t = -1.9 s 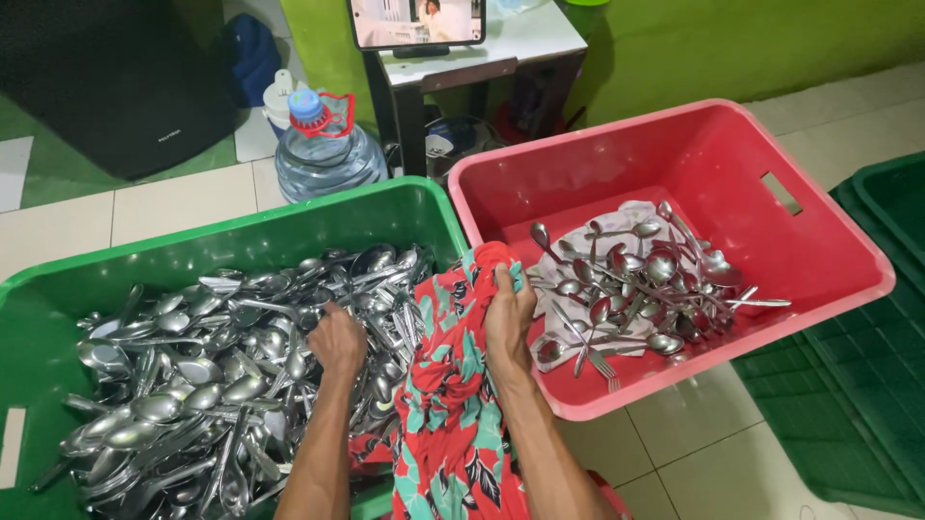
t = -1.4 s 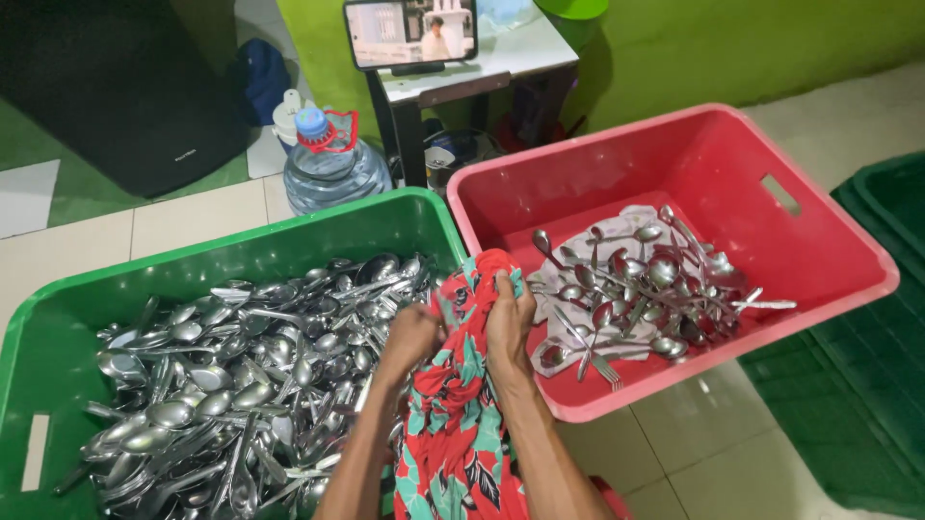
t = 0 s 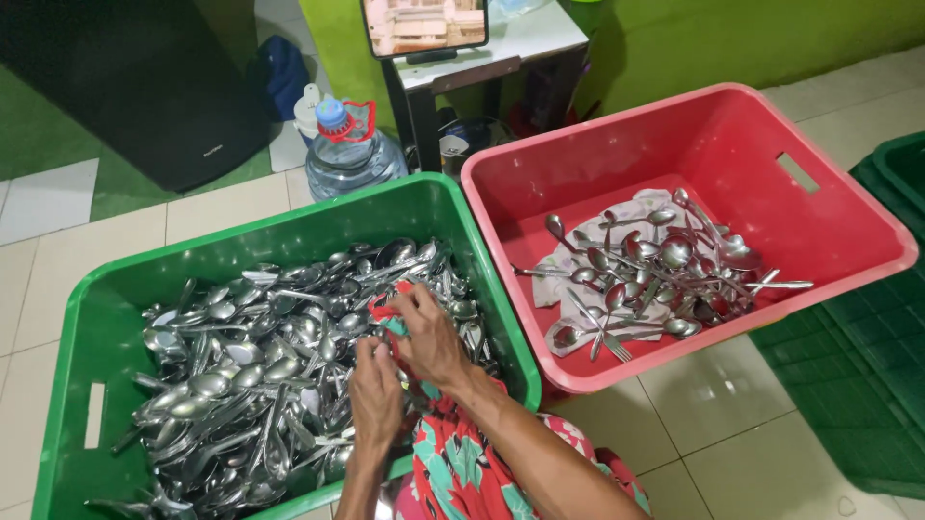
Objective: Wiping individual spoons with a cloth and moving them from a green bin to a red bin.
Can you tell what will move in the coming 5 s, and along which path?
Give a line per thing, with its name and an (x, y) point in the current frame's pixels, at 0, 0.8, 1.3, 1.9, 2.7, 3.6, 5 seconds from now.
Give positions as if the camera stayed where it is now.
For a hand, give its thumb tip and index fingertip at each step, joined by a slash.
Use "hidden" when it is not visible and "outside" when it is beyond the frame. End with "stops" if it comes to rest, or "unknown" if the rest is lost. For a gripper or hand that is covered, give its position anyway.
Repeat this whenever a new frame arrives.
red floral cloth: (448, 426) (442, 391) (432, 395) (425, 381) (417, 410) (428, 404) (423, 390)
metal spoon: (382, 329) (399, 315) (409, 286) (415, 284) (341, 317) (372, 347) (330, 352)
left hand: (381, 351)/(388, 350) (389, 350)/(403, 360) (393, 333)/(357, 301) (375, 349)/(382, 350) (307, 298)/(326, 298) (386, 355)/(386, 360) (334, 396)/(337, 393)
right hand: (393, 326)/(390, 308) (433, 285)/(418, 305) (409, 301)/(402, 300) (417, 292)/(412, 296) (372, 352)/(383, 360) (387, 330)/(387, 324) (407, 321)/(380, 315)

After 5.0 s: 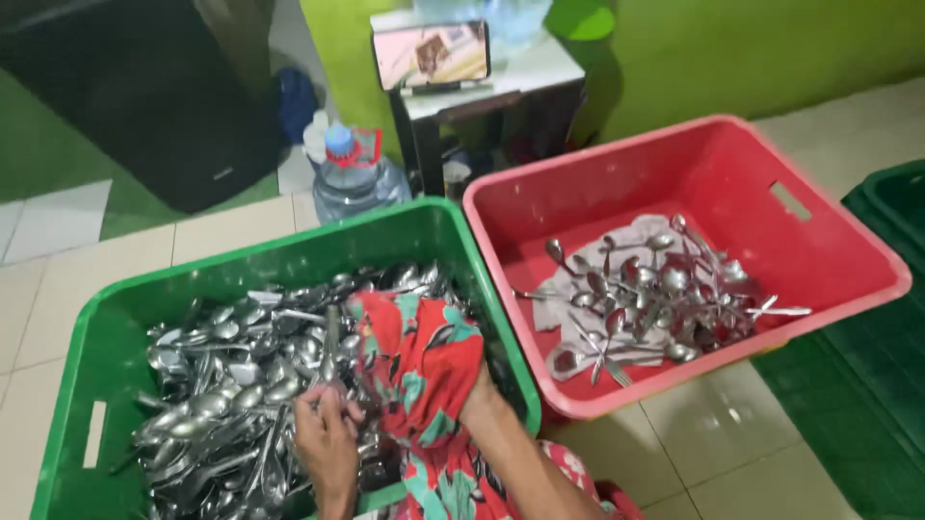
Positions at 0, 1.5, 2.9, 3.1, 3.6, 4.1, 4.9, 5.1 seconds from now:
red floral cloth: (423, 390) (427, 387) (417, 419) (404, 426) (425, 380) (427, 367) (417, 419) (409, 421)
metal spoon: (331, 351) (320, 359) (351, 294) (325, 326) (419, 358) (376, 336) (351, 322) (302, 329)
left hand: (335, 395)/(337, 393) (308, 414)/(305, 417) (321, 333)/(312, 327) (324, 319)/(329, 321) (414, 384)/(424, 418) (372, 387)/(398, 403) (343, 320)/(348, 319) (286, 328)/(292, 328)
right hand: (408, 321)/(382, 315) (415, 324)/(405, 310) (388, 342)/(367, 330) (371, 359)/(360, 362) (434, 298)/(427, 306) (442, 302)/(434, 319) (366, 352)/(359, 357) (361, 355)/(373, 375)

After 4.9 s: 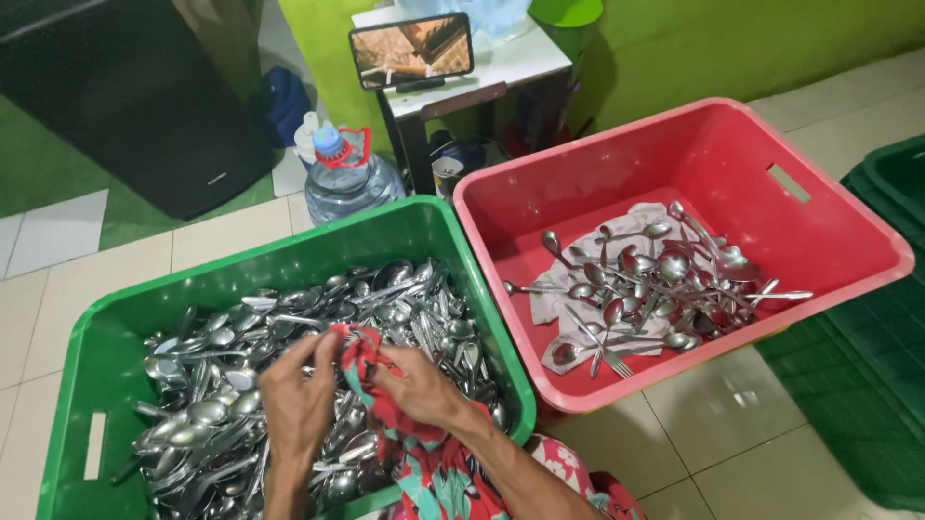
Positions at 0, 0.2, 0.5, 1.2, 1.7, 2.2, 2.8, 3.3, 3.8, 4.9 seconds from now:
red floral cloth: (415, 436) (407, 438) (417, 457) (430, 406) (429, 403) (416, 411) (418, 437) (427, 438) (443, 418) (436, 422)
metal spoon: (344, 341) (296, 351) (310, 312) hidden hidden hidden hidden hidden hidden hidden
metal spoon: hidden hidden hidden hidden hidden (351, 320) (380, 359) (385, 359) (434, 360) (404, 346)
left hand: (335, 340)/(341, 338) (280, 351)/(287, 349) (230, 337)/(243, 345) (339, 395)/(312, 393) (320, 392)/(318, 394) (345, 351)/(368, 355) (384, 384)/(385, 389) (394, 378)/(403, 391) (432, 392)/(428, 388) (413, 359)/(422, 357)
right hand: (360, 371)/(354, 376) (356, 374)/(369, 393) (362, 384)/(379, 400) (440, 296)/(445, 301) (446, 298)/(439, 307) (390, 333)/(379, 331) (385, 340)/(401, 332) (384, 355)/(385, 346) (434, 298)/(423, 305) (414, 333)/(409, 317)

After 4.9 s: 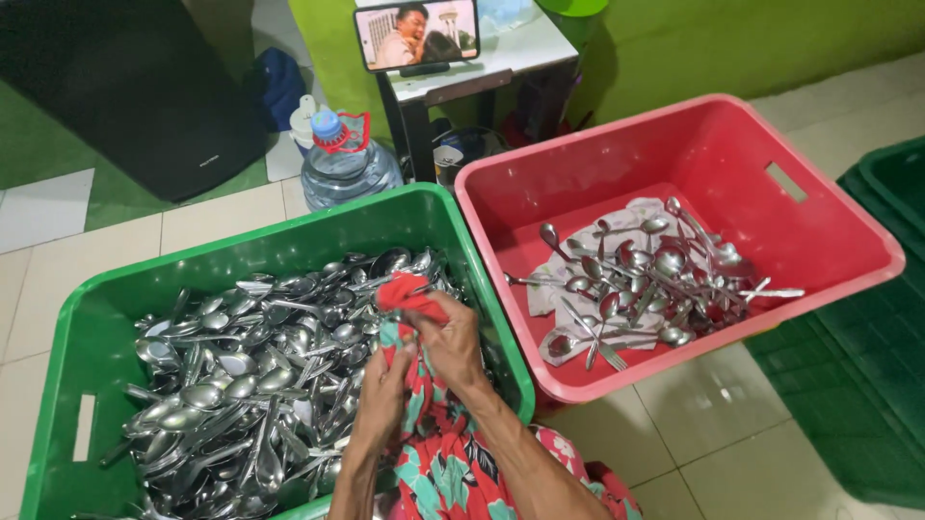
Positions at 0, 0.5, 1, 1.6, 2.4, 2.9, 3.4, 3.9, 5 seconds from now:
red floral cloth: (431, 412) (426, 404) (409, 399) (425, 398) (402, 399) (411, 414) (414, 422) (419, 419) (410, 439)
metal spoon: (400, 335) (367, 326) (332, 316) (371, 277) (295, 313) (320, 348) (373, 341) (390, 354) (329, 348)
left hand: (409, 349)/(417, 347) (376, 380)/(384, 356) (357, 332)/(362, 320) (339, 358)/(383, 377) (316, 335)/(333, 348) (349, 339)/(363, 348) (366, 360)/(353, 346) (390, 364)/(406, 387) (326, 355)/(333, 337)
right hand: (411, 323)/(407, 307) (434, 299)/(427, 297) (402, 341)/(388, 315) (428, 312)/(457, 284) (397, 339)/(390, 316) (401, 348)/(387, 323) (393, 333)/(414, 334) (411, 294)/(397, 327) (351, 373)/(356, 381)

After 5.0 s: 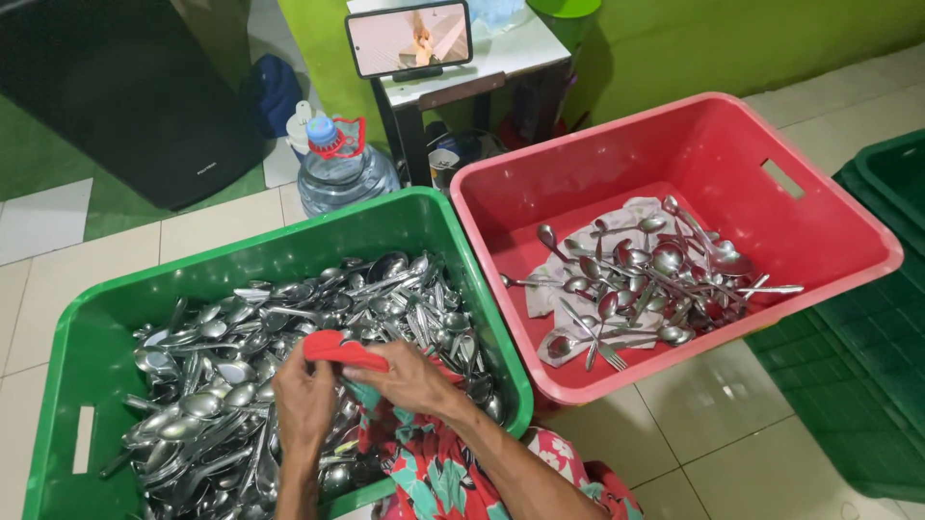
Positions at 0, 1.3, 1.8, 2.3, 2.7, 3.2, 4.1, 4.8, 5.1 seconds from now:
red floral cloth: (412, 441) (416, 453) (422, 395) (420, 391) (418, 394) (423, 398) (425, 425) (436, 440) (441, 441)
large metal spoon: hidden hidden hidden hidden hidden hidden (327, 309) (279, 321) (326, 300)
left hand: (326, 358)/(333, 340) (401, 278)/(409, 256) (310, 352)/(312, 346) (328, 350)/(331, 344) (305, 347)/(305, 336) (256, 456)/(261, 439) (325, 362)/(334, 358) (309, 360)/(324, 357) (348, 354)/(363, 359)
right hand: (352, 375)/(357, 383) (381, 355)/(377, 344) (443, 271)/(454, 274) (428, 295)/(437, 290) (428, 296)/(428, 312) (428, 298)/(444, 288) (417, 328)/(414, 304) (398, 372)/(419, 360) (393, 351)/(397, 337)

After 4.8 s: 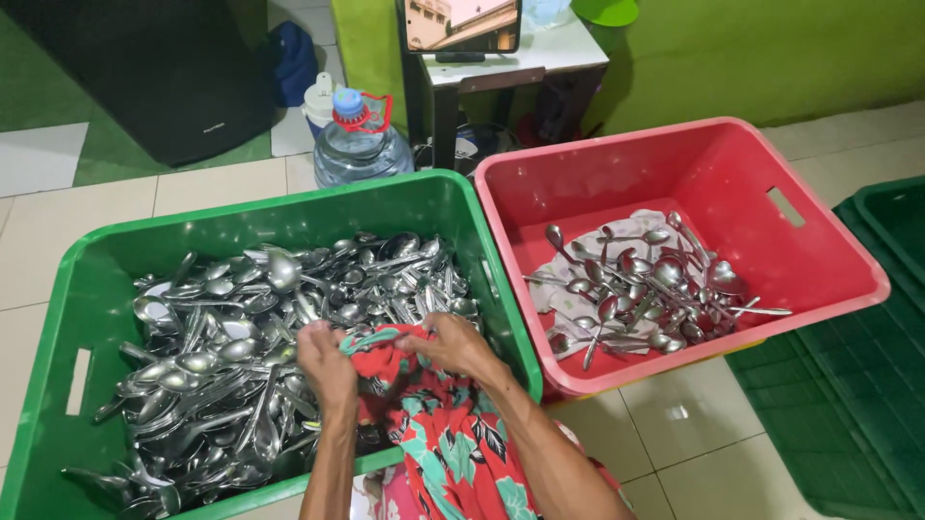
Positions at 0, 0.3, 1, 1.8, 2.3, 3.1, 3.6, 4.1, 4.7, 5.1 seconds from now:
red floral cloth: (434, 419) (437, 421) (446, 415) (444, 410) (440, 406) (444, 412) (444, 419) (449, 432) (441, 395) (442, 399)
large metal spoon: (292, 285) (345, 269) (404, 308) (416, 303) (407, 307) (381, 286) (402, 308) (401, 310) (392, 287) (394, 293)
left hand: (318, 326)/(332, 326) (361, 325)/(373, 332) (392, 340)/(397, 339) (400, 346)/(401, 353) (390, 341)/(401, 351) (375, 333)/(395, 327) (389, 337)/(403, 357) (395, 344)/(401, 352) (373, 332)/(397, 333) (375, 335)/(395, 348)
right hand: (404, 349)/(424, 340) (402, 328)/(403, 316) (416, 302)/(416, 285) (438, 295)/(441, 275) (438, 286)/(441, 264) (428, 290)/(432, 266) (426, 293)/(423, 267) (416, 308)/(397, 284) (450, 275)/(453, 258) (447, 281)/(450, 263)

